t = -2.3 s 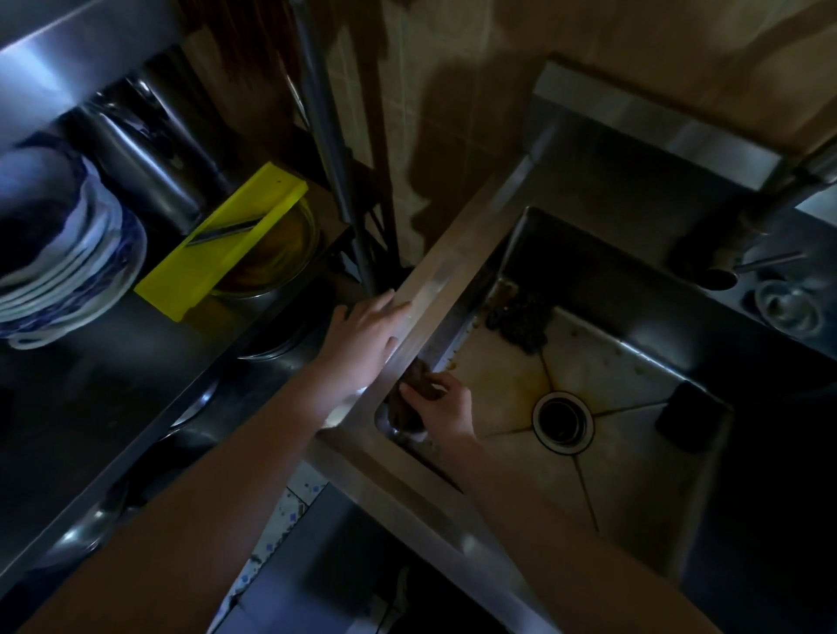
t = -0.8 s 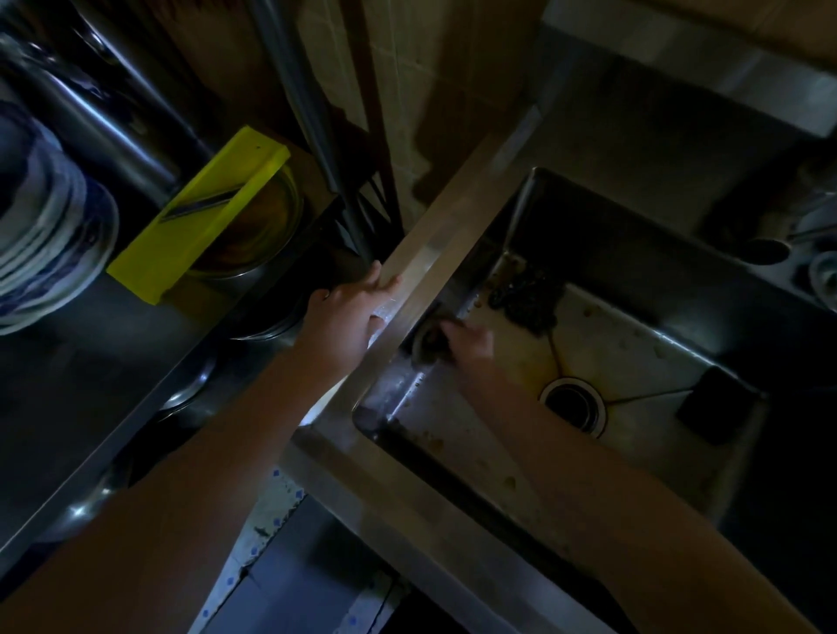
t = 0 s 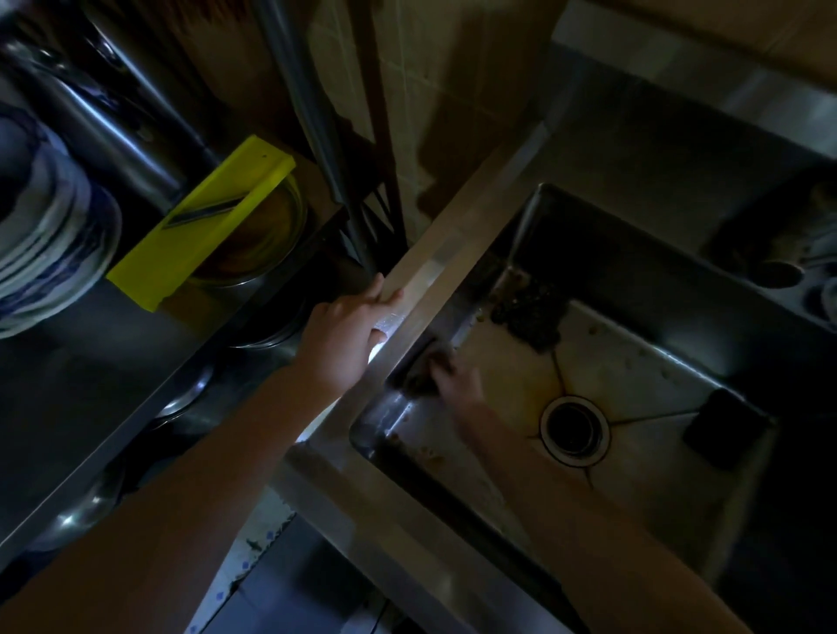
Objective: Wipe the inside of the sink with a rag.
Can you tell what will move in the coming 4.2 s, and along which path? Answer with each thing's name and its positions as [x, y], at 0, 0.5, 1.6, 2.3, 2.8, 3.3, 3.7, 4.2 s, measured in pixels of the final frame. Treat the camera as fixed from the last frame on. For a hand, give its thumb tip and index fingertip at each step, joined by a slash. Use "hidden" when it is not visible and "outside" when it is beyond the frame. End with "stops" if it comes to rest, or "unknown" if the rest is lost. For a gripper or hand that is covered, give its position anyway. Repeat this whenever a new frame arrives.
dark brown rag: [424, 370] [423, 372] [427, 369] [536, 232] [643, 278] [687, 289] [616, 261] [811, 368]
left hand: [380, 333]/[403, 285] [397, 320]/[419, 281] [466, 258]/[489, 222] [508, 220]/[530, 186] [520, 236]/[541, 204] [537, 250]/[555, 216] [554, 228]/[574, 195] [586, 240]/[595, 221]
right hand: [430, 368]/[429, 370] [431, 368]/[430, 367] [430, 365]/[423, 362] [528, 236]/[540, 234] [637, 284]/[646, 280] [696, 290]/[693, 289] [620, 261]/[620, 266] [798, 364]/[799, 364]

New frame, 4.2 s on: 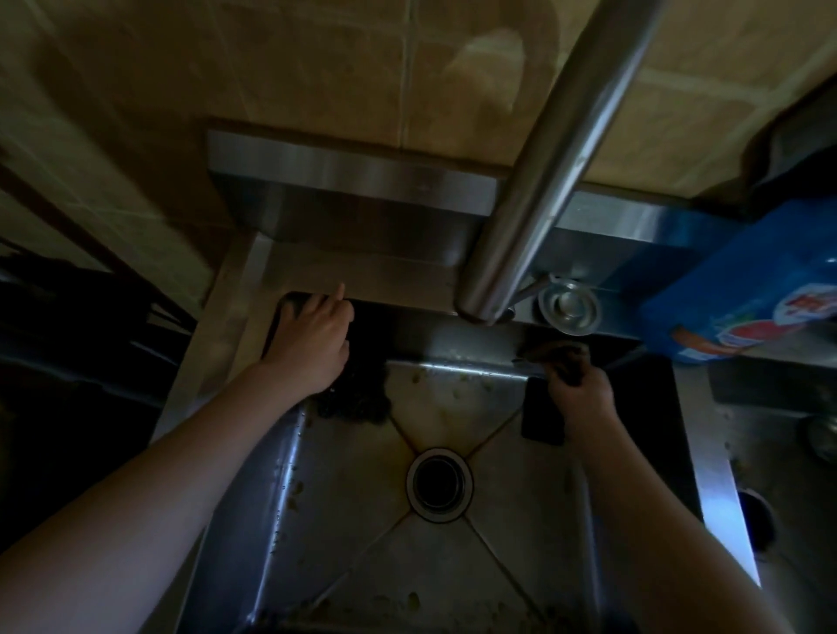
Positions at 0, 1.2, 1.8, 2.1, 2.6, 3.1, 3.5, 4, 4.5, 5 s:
dark brown rag: [562, 358] [405, 346] [534, 356] [455, 343] [615, 361] [543, 351] [616, 359] [607, 387] [607, 474] [632, 595]
left hand: [349, 336]/[351, 312] [296, 374]/[297, 331] [339, 378]/[340, 332] [369, 374]/[371, 329] [417, 349]/[422, 307] [418, 352]/[433, 298] [425, 367]/[436, 306] [478, 493]/[489, 433] [497, 568]/[501, 505] outside
right hand: [553, 361]/[556, 356] [400, 357]/[406, 354] [524, 370]/[527, 362] [446, 357]/[451, 347] [606, 370]/[597, 375] [547, 356]/[545, 348] [639, 365]/[636, 356] [610, 405]/[594, 383] [636, 469]/[619, 455] [643, 595]/[634, 570]

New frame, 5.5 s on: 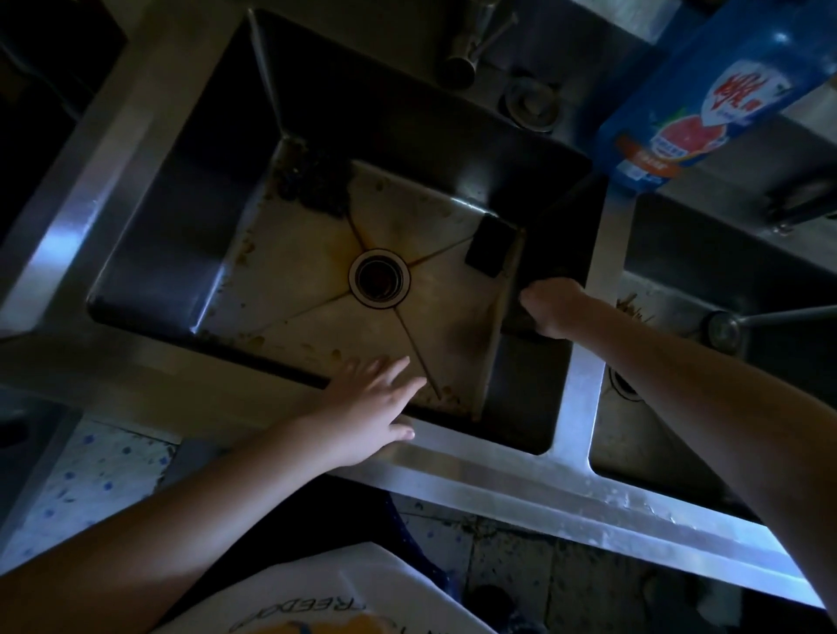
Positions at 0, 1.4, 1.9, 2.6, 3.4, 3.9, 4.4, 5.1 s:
dark brown rag: [521, 314] [521, 295] [506, 392] [504, 342] [512, 323] [451, 350] [374, 385] [241, 348]
left hand: [417, 425]/[429, 369] [396, 404]/[382, 363] [390, 405]/[338, 347] [392, 405]/[340, 361] [356, 395]/[314, 348] [272, 369]/[258, 315] [197, 352]/[200, 293] [118, 271]/[131, 215]
right hand: [540, 318]/[534, 306] [532, 281]/[528, 279] [511, 376]/[505, 381] [514, 326]/[505, 325] [519, 309]/[508, 307] unknown

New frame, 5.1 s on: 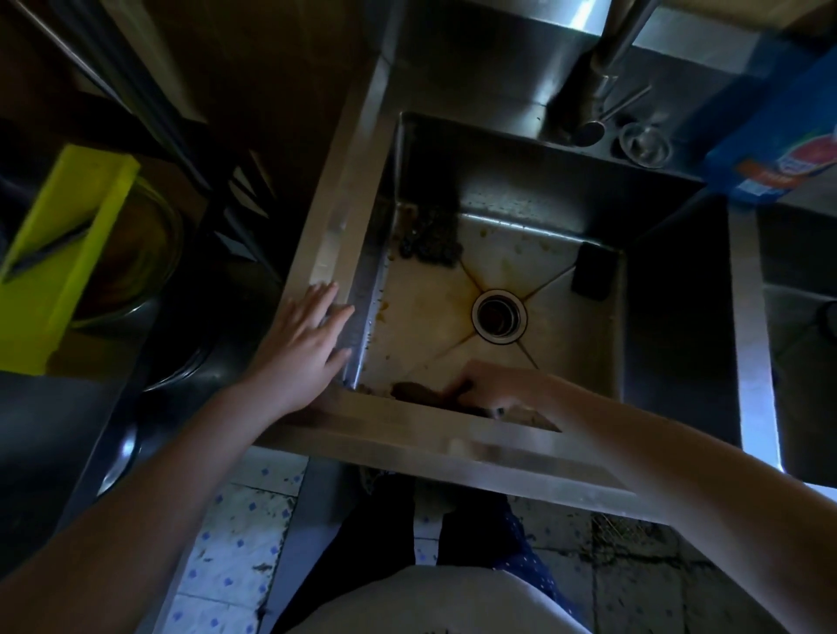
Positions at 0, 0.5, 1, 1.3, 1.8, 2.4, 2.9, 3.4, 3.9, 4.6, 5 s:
dark brown rag: [429, 396] [548, 419] [376, 388] [389, 390] [411, 307] [386, 285] [394, 253] [391, 264] [407, 210] [441, 276] [413, 236]
steel wool scrubber: [430, 239] [430, 239] [430, 239] [430, 239] [430, 239] [430, 239] [430, 239] [430, 239] [448, 230] [435, 196] [425, 177]
left hand: [354, 343]/[353, 296] [361, 321]/[364, 273] [364, 286]/[364, 242] [367, 264]/[365, 217] [379, 217]/[373, 178] [376, 202]/[375, 181] stops
right hand: [459, 397]/[442, 412] [566, 413]/[557, 422] [396, 390]/[393, 393] [424, 395]/[410, 396] [421, 311]/[415, 299] [408, 314]/[382, 295] [394, 278]/[386, 249] [394, 283]/[386, 254] [391, 237]/[399, 213] [463, 305]/[453, 271] [423, 257]/[418, 234]

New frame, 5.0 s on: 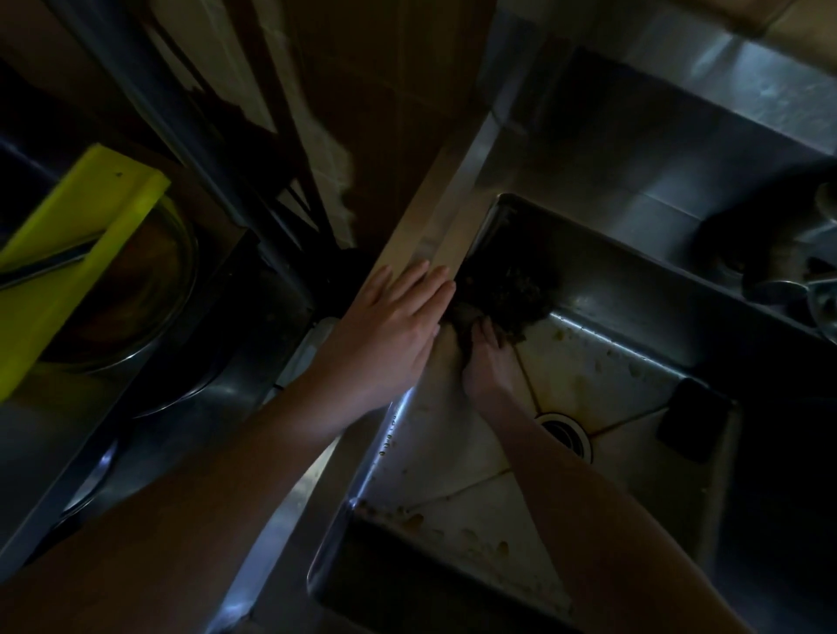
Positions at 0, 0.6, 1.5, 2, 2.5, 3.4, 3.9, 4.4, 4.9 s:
dark brown rag: [471, 323] [465, 409] [545, 341] [504, 411] [503, 421] [436, 392] [405, 468] [397, 458] [444, 532]
steel wool scrubber: [513, 295] [480, 323] [480, 323] [464, 362] [493, 321] stops
left hand: [432, 321]/[440, 283] [433, 323]/[441, 283] [433, 320]/[442, 282] [433, 323]/[440, 284] [434, 323]/[441, 284] [434, 320]/[441, 280] [432, 324]/[440, 286] [400, 387]/[406, 337] [392, 426]/[393, 367]
right hand: [477, 354]/[477, 321] [496, 447]/[474, 410] [552, 364]/[547, 330] [511, 448]/[500, 407] [513, 457]/[502, 423] [437, 420]/[415, 388] [433, 508]/[413, 487] [392, 494]/[379, 467] [480, 558]/[453, 547]

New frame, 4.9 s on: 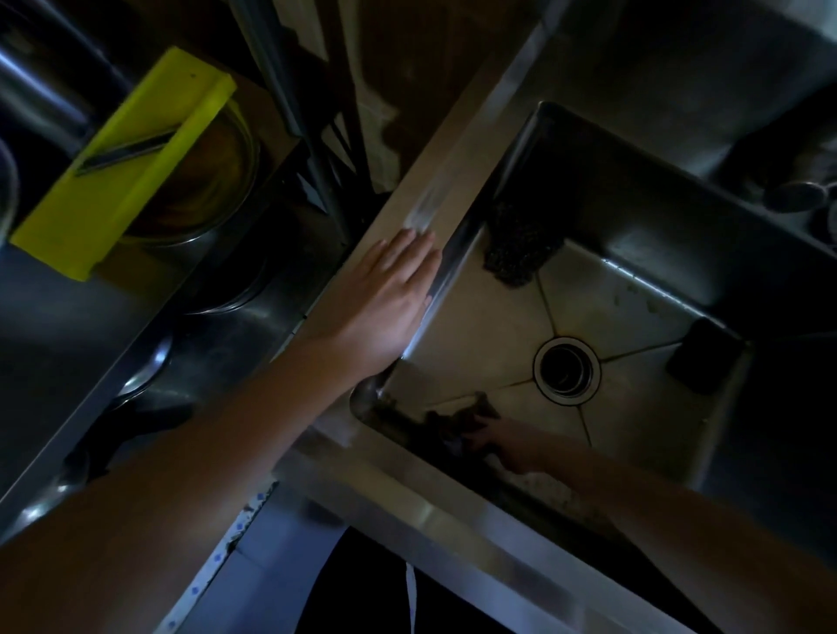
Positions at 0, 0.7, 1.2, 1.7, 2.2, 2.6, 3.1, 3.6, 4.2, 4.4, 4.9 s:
dark brown rag: [458, 425] [432, 398] [538, 469] [531, 465] [506, 443] [602, 472] [554, 456] [629, 473] [648, 465] [660, 459] [656, 461]
left hand: [427, 288]/[431, 241] [457, 328]/[467, 290] [412, 348]/[442, 295] [409, 354]/[435, 294] [475, 369]/[496, 338] [473, 408]/[490, 398] [460, 420]/[503, 399] [482, 424]/[494, 413] [563, 451]/[586, 404] [586, 478]/[597, 418] [601, 493]/[596, 424]
right hand: [488, 447]/[464, 439] [451, 424]/[429, 408] [580, 494]/[540, 475] [567, 488]/[526, 466] [552, 466]/[509, 452] [628, 499]/[595, 487] [595, 472]/[556, 458] [627, 497]/[609, 487] [623, 496]/[618, 469] [652, 495]/[635, 477] [631, 483]/[659, 451]

